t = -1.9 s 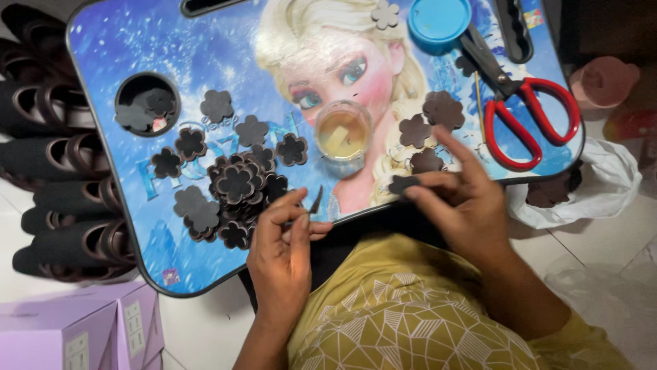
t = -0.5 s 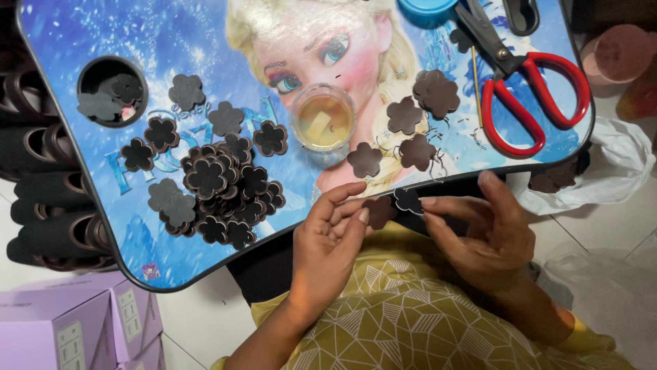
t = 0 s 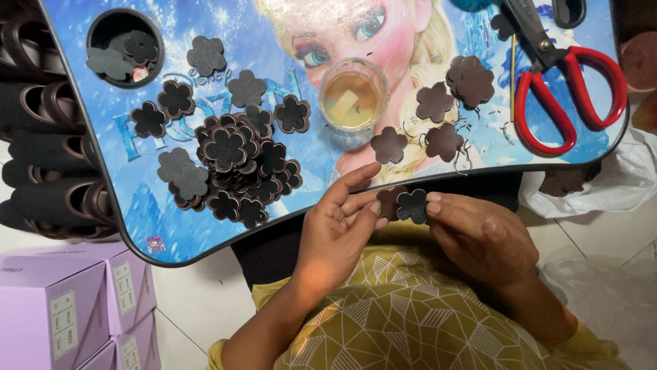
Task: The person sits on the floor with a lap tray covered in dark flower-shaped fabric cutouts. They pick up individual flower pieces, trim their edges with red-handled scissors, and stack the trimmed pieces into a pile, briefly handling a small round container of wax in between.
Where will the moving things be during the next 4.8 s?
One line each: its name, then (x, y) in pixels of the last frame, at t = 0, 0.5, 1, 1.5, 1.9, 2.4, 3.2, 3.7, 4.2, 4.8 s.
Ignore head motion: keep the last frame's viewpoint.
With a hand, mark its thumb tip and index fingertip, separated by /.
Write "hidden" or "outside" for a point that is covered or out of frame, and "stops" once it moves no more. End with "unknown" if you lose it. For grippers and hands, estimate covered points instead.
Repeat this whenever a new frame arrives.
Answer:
small black flower cutout: (412, 206) (402, 205) (401, 205) (399, 205) (394, 202) (392, 205) (394, 208) (396, 211) (395, 210) (391, 211)
left hand: (376, 207)/(375, 168) (382, 208)/(380, 168) (379, 205)/(379, 165) (378, 204)/(377, 166) (390, 210)/(372, 164) (385, 212)/(369, 166) (395, 219)/(377, 168) (393, 219)/(383, 181) (385, 215)/(375, 174) (390, 226)/(376, 179)
right hand: (430, 216)/(493, 212) (421, 222)/(427, 207) (418, 218)/(423, 207) (416, 216)/(422, 205) (416, 221)/(418, 205) (419, 211)/(462, 139) (416, 214)/(453, 141) (412, 213)/(442, 145) stops

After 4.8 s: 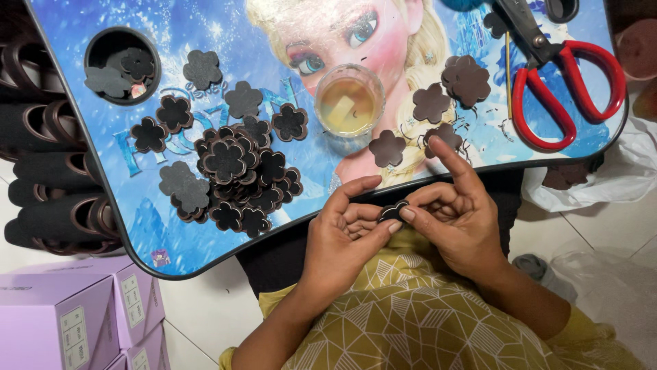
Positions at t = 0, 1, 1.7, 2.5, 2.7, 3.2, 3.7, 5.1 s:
small black flower cutout: (393, 213) (237, 152) stops
brown flower cutout: (393, 213) (237, 152) stops
black flower cutout with white back: hidden outside outside (339, 202) (343, 197) (344, 193) (344, 191) (364, 196)
left hand: (393, 228)/(377, 181) (276, 188)/(238, 164) (313, 209)/(296, 194) (331, 207)/(332, 193) (336, 205)/(337, 187) (340, 204)/(339, 182) (338, 199)/(338, 177) (354, 204)/(344, 164)
right hand: (411, 214)/(438, 145) (436, 96)/(481, 16) outside (364, 163)/(371, 112) (352, 160)/(361, 109) (352, 158)/(366, 104) (364, 179)/(386, 126) (403, 211)/(379, 195)

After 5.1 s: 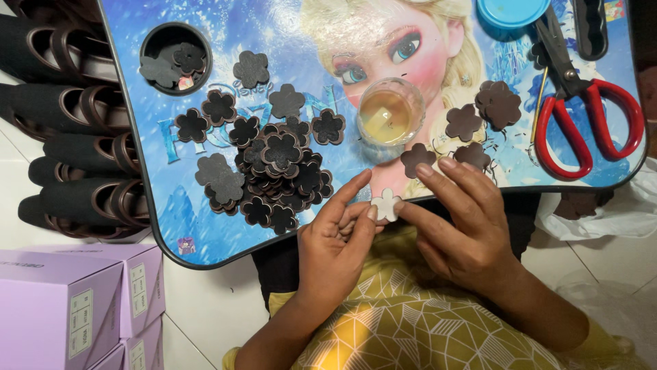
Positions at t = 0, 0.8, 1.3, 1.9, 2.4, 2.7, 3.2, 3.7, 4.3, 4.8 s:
black flower cutout with white back: (387, 205) (426, 216) (500, 192) (441, 219) (426, 236) (421, 239) (416, 236) (415, 230) stops
brown flower cutout: (418, 160) (418, 160) (403, 187) (414, 198) (416, 233) (421, 237) (419, 234) (419, 228) stops
left hand: (374, 212)/(368, 173) (393, 211)/(389, 175) (393, 207)/(391, 189) (392, 205)/(394, 194) (400, 226)/(403, 194) (403, 227)/(404, 195) (401, 227)/(405, 196) (410, 240)/(400, 192) (400, 232)/(390, 191) (403, 234)/(388, 192)
right hand: (422, 224)/(403, 205) (446, 220)/(476, 177) (509, 199)/(561, 160) (459, 222)/(476, 166) (445, 239)/(451, 173) (444, 243)/(443, 177) (437, 238)/(437, 174) (432, 236)/(436, 175) stops

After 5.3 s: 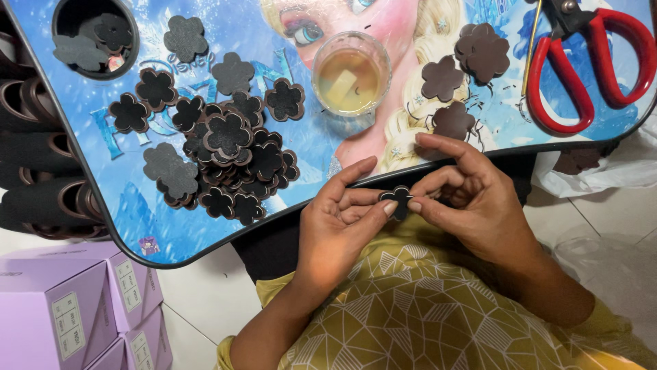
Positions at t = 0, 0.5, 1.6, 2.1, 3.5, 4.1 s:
black flower cutout with white back: (396, 202) (399, 202) (396, 202) (397, 200) (329, 195) hidden
brown flower cutout: (396, 202) (399, 202) (396, 202) (397, 200) (329, 195) hidden
left hand: (387, 207)/(371, 163) (386, 207)/(371, 163) (388, 209)/(372, 164) (387, 205)/(374, 162) (322, 201)/(302, 166) (266, 156)/(238, 135)
right hand: (417, 206)/(420, 143) (429, 189)/(424, 139) (417, 205)/(419, 141) (415, 203)/(419, 141) (437, 159)/(480, 90) (468, 89)/(503, 14)

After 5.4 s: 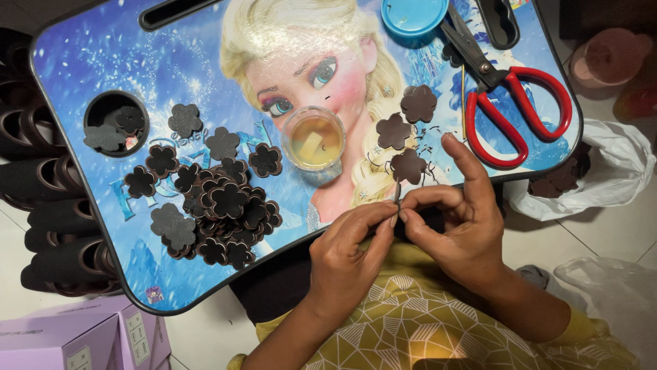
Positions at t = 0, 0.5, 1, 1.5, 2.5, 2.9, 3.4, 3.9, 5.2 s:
brown flower cutout: (397, 195) (407, 200) (405, 210) (393, 204) (307, 194) (319, 199) (316, 201) (309, 200) (309, 200)
brown flower cutout: (398, 195) (408, 200) (407, 210) (395, 204) (439, 126) stops
black flower cutout with white back: (453, 54) (453, 54) (453, 54) (453, 54) (453, 54) (453, 54) (453, 54) (453, 54) (333, 231)
red-handled scissors: (491, 78) (491, 78) (491, 78) (491, 78) (491, 78) (491, 78) (481, 74) (498, 59) (506, 77)
left hand: (389, 221)/(388, 208) (393, 229)/(385, 196) (399, 235)/(373, 189) (384, 227)/(361, 193) (305, 223)/(299, 210) (318, 232)/(319, 211) (325, 227)/(310, 209) (392, 215)/(392, 196) (331, 226)/(330, 201)
right hand: (407, 217)/(453, 140) (402, 221)/(435, 165) (410, 233)/(435, 152) (404, 228)/(441, 145) (447, 141)/(500, 63) (341, 179)/(331, 132) (470, 80)/outside (493, 58)/outside (354, 185)/(342, 144)

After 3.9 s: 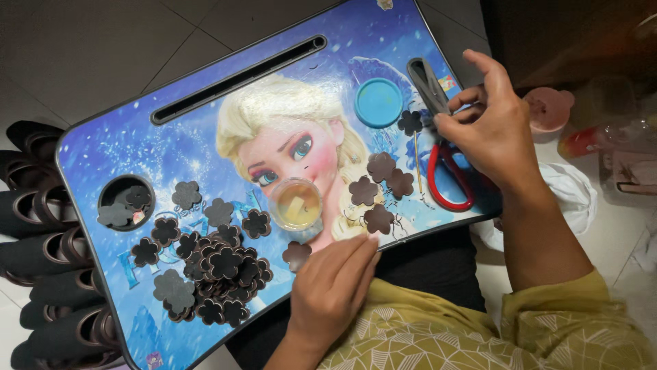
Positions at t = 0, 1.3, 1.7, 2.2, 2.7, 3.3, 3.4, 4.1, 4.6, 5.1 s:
brown flower cutout: (297, 255) (297, 255) (297, 255) (297, 255) hidden hidden hidden (302, 253) (319, 259) (353, 285)
black flower cutout with white back: (410, 122) (320, 281) (271, 278) (273, 261) (298, 251) (308, 253) (309, 254) (352, 253) (361, 251) (353, 284)
red-handled scissors: (445, 123) (447, 141) stops
left hand: (373, 260)/(370, 243) (319, 276)/(317, 253) (268, 286)/(265, 264) (275, 272)/(265, 248) (299, 267)/(291, 236) (310, 270)/(303, 235) (308, 271)/(301, 236) (306, 272)/(293, 256) (326, 273)/(313, 267) (345, 287)/(355, 268)
right hand: (442, 121)/(471, 58) (338, 236)/(323, 201) (325, 245)/(319, 201) (337, 270)/(338, 217) (358, 265)/(335, 247) (354, 272)/(324, 255) (357, 268)/(329, 252) (386, 253)/(385, 209) (389, 249)/(384, 200) (380, 280)/(361, 223)

